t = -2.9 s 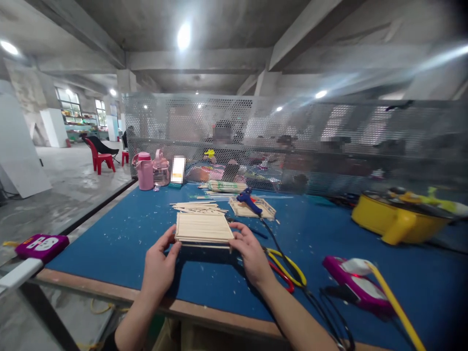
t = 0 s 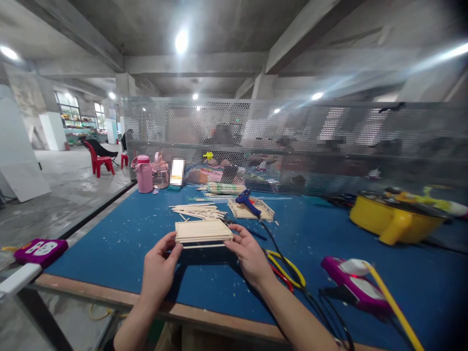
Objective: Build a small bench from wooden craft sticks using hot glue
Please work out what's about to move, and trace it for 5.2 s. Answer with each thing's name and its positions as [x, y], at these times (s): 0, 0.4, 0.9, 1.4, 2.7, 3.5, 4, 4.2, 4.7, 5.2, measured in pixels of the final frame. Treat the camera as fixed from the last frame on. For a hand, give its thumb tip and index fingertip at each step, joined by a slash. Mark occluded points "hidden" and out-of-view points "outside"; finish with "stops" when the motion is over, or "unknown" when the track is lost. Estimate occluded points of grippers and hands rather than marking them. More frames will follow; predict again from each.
wooden craft-stick bench panel: [203, 233] [202, 233] [203, 235] [201, 235] [200, 236] [201, 236] [201, 240] [201, 239] [205, 246] [206, 245]
left hand: [181, 243]/[178, 233] [180, 243]/[177, 232] [181, 243]/[178, 232] [179, 243]/[176, 232] [178, 244]/[175, 231] [178, 244]/[176, 233] [168, 253]/[172, 236] [175, 253]/[174, 237] [173, 245]/[176, 236] [182, 216]/[185, 217]
right hand: [225, 241]/[230, 228] [222, 244]/[228, 231] [223, 246]/[227, 233] [223, 246]/[226, 234] [224, 246]/[225, 233] [224, 246]/[226, 233] [246, 237]/[239, 231] [232, 243]/[228, 243] [231, 233]/[230, 239] [227, 237]/[230, 244]

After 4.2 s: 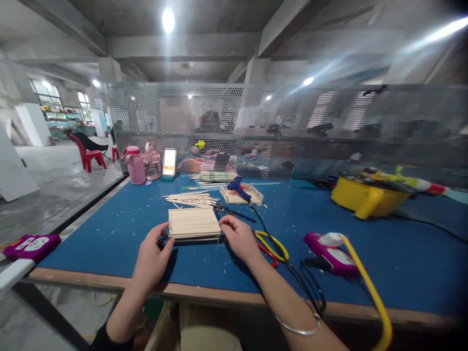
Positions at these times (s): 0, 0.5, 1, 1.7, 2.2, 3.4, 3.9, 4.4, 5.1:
wooden craft-stick bench panel: [194, 224] [197, 230] [198, 230] [191, 230] [188, 232] [189, 233] [186, 224] stops
left hand: [170, 238]/[169, 224] [167, 231]/[170, 223] [176, 204]/[179, 205] [177, 203]/[177, 205] [185, 210]/[184, 209] [195, 200]/[191, 202] [162, 195]/[159, 198] [166, 191]/[164, 198] [168, 192]/[165, 201]
right hand: [224, 225]/[220, 226] [222, 217]/[221, 223] [218, 220]/[222, 227] [207, 244]/[215, 236] [205, 252]/[211, 240] [206, 253]/[212, 240] [212, 192]/[212, 197] [206, 201]/[203, 202] [207, 191]/[201, 184]

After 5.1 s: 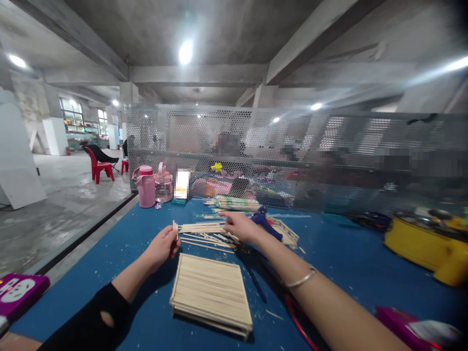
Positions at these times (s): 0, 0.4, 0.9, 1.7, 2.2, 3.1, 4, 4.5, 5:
wooden craft-stick bench panel: [211, 292] [211, 292] [211, 292] [211, 292] [211, 292] [216, 287] [221, 280] [221, 279] [222, 283]
bunch of short wooden stick pieces: [175, 227] [174, 228] [201, 296] [208, 299] [232, 306] hidden [251, 268] [252, 265] [277, 276]
left hand: [182, 228]/[178, 238] [180, 230]/[176, 241] [211, 302]/[213, 324] [225, 311]/[229, 315] [244, 310]/[238, 316] [183, 295]/[182, 275] [188, 293]/[191, 273] stops
right hand: [226, 226]/[218, 216] [259, 254]/[250, 256] [249, 268]/[252, 270] [259, 281]/[258, 286] [229, 297]/[221, 304] unknown

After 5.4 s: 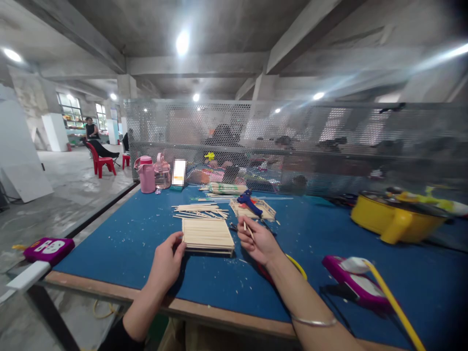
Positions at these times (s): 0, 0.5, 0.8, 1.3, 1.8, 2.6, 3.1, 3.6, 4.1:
bunch of short wooden stick pieces: [248, 230] [201, 230] [186, 231] [184, 236] hidden hidden hidden hidden hidden
right hand: [241, 216]/[241, 222] [200, 224]/[204, 232] [184, 226]/[186, 235] [182, 231]/[183, 239] [182, 234]/[183, 240] [186, 231]/[184, 234] [231, 226]/[233, 240] [225, 232]/[228, 248] [225, 230]/[230, 246]

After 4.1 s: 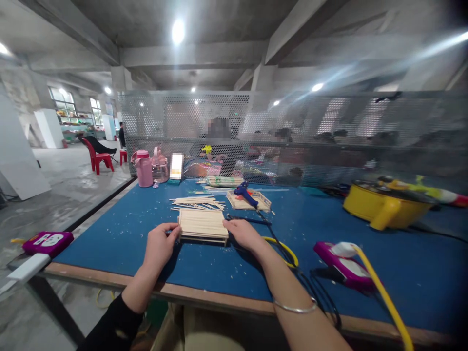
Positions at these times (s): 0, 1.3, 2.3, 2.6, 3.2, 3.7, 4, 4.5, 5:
left hand: [179, 227]/[181, 227] [185, 207]/[187, 207] [177, 213]/[180, 214] [178, 214]/[180, 216] [181, 215]/[178, 221] [181, 215]/[180, 218] stops
right hand: [222, 220]/[227, 235] [197, 201]/[196, 205] [176, 208]/[179, 215] [176, 209]/[177, 216] [233, 218]/[232, 228] [228, 225]/[224, 230] [221, 217]/[220, 224] [215, 209]/[216, 218] unknown

